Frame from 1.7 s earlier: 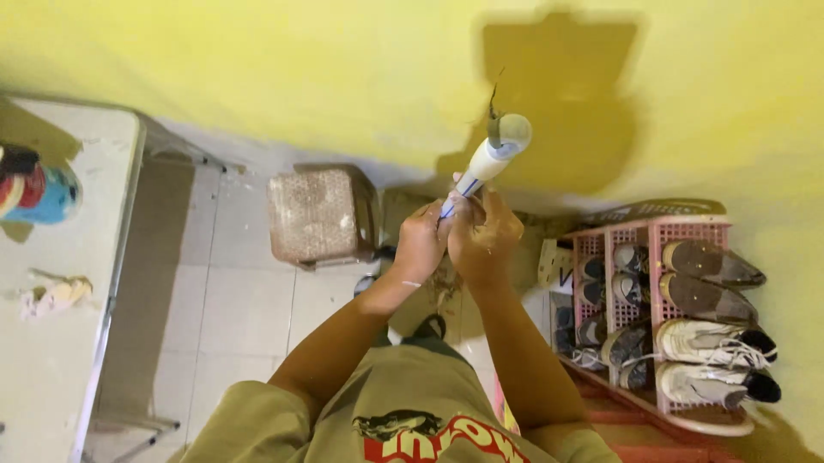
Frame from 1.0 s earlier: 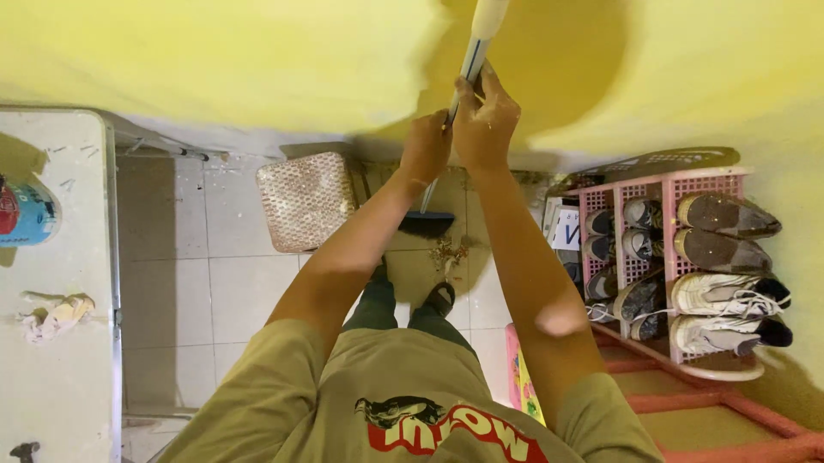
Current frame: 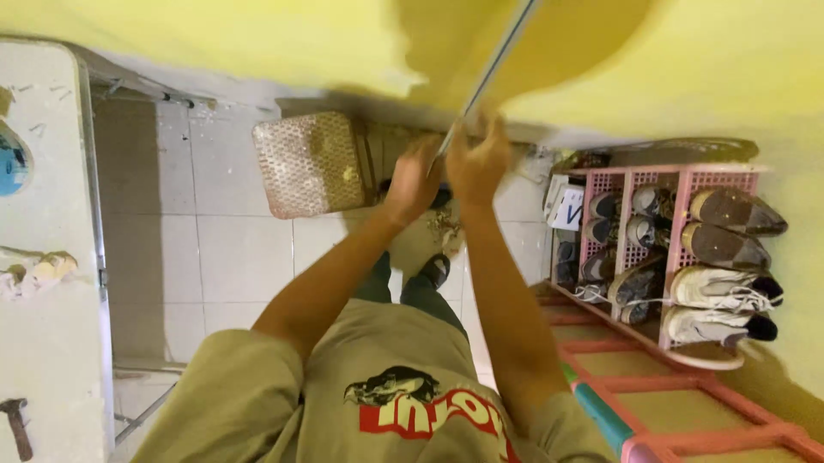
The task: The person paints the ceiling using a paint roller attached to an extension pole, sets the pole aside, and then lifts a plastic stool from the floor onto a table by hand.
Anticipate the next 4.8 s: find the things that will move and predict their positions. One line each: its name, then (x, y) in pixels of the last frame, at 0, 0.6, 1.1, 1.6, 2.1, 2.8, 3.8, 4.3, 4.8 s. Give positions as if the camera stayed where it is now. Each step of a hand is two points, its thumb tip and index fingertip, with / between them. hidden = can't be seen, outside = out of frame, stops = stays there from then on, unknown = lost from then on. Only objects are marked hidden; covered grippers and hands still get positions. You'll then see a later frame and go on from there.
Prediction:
broom with long pale handle and blue head: (463, 113) (444, 143) stops
brown woven-pattern plastic stool: (312, 165) (312, 165) (312, 165) (312, 165) (312, 165) (307, 153) (315, 172) (283, 202) (223, 205)
left hand: (439, 156)/(440, 137) (365, 233)/(364, 215) (360, 289)/(357, 277) (337, 317)/(335, 306) (295, 282)/(295, 273) (284, 203)/(279, 196) (282, 205)/(265, 195) (246, 244)/(228, 234) (179, 273)/(148, 263)
right hand: (459, 116)/(485, 100) (372, 226)/(376, 211) (372, 279)/(372, 261) (357, 300)/(357, 284) (322, 266)/(325, 252) (309, 183)/(323, 170) (328, 181)/(351, 162) (306, 213)/(329, 191) (251, 227)/(277, 181)

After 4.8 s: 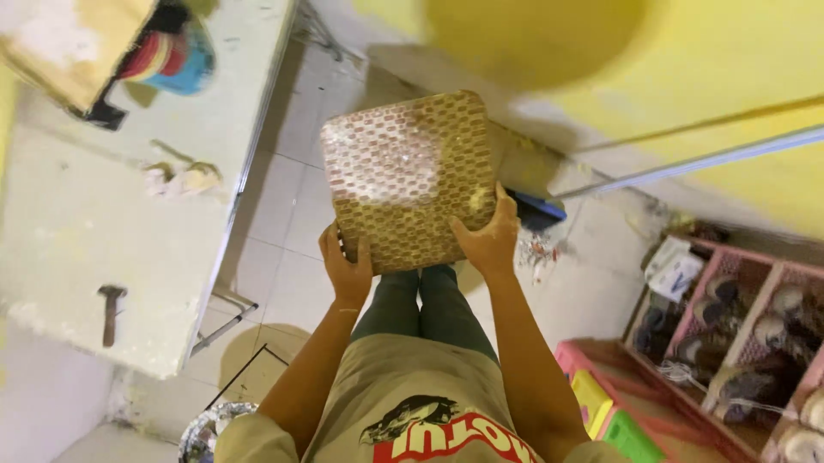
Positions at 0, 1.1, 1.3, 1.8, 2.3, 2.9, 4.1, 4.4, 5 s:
brown woven-pattern plastic stool: (409, 181) (404, 202) (404, 206) (399, 196) (404, 193) (406, 207) (402, 203) (403, 207) (415, 227)
left hand: (364, 238)/(339, 219) (341, 300)/(311, 269) (342, 298)/(311, 265) (335, 297)/(303, 263) (340, 300)/(307, 265) (339, 304)/(308, 268) (340, 301)/(307, 262) (357, 310)/(313, 282) (446, 351)/(421, 315)
right hand: (454, 217)/(500, 180) (468, 262)/(515, 208) (463, 261)/(507, 212) (456, 243)/(496, 199) (462, 242)/(503, 203) (468, 247)/(508, 217) (473, 239)/(505, 214) (472, 258)/(496, 228) (469, 324)/(471, 292)

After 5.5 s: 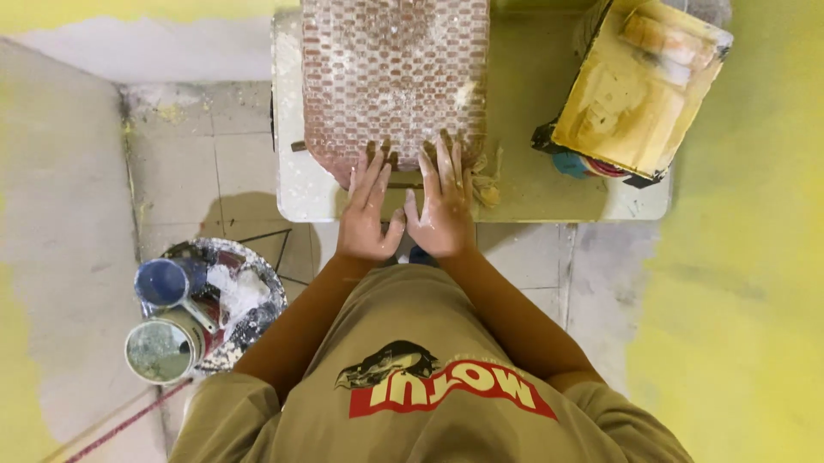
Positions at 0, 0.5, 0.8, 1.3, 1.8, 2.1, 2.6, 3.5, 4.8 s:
left hand: (391, 209)/(388, 162) (361, 223)/(379, 181) (375, 237)/(396, 206) (433, 271)/(463, 249) (328, 204)/(346, 173) (213, 123)/(220, 84) (213, 87)/(224, 51) (232, 84)/(257, 60) (367, 153)/(399, 138)
right hand: (411, 192)/(420, 147) (396, 217)/(408, 177) (403, 244)/(430, 210) (455, 288)/(492, 264) (358, 223)/(388, 185) (246, 140)/(267, 94) (238, 107)/(261, 58) (230, 105)/(270, 80) (392, 185)/(438, 177)

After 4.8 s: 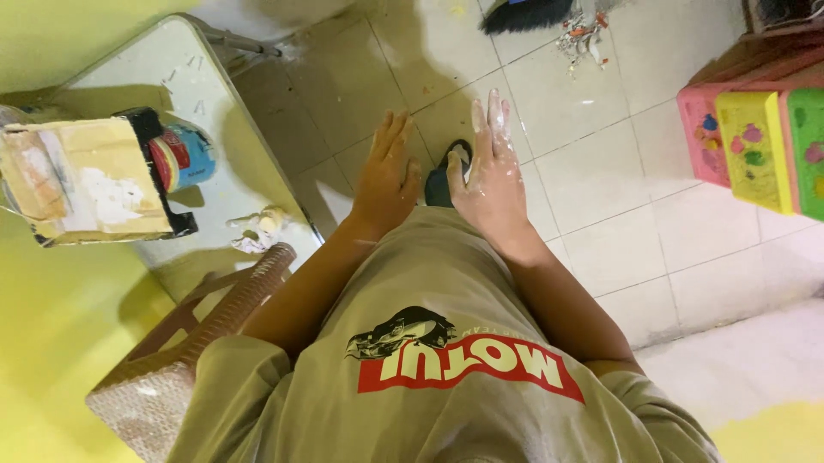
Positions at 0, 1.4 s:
left hand: (410, 162)/(411, 120) outside
right hand: (457, 157)/(479, 102) outside

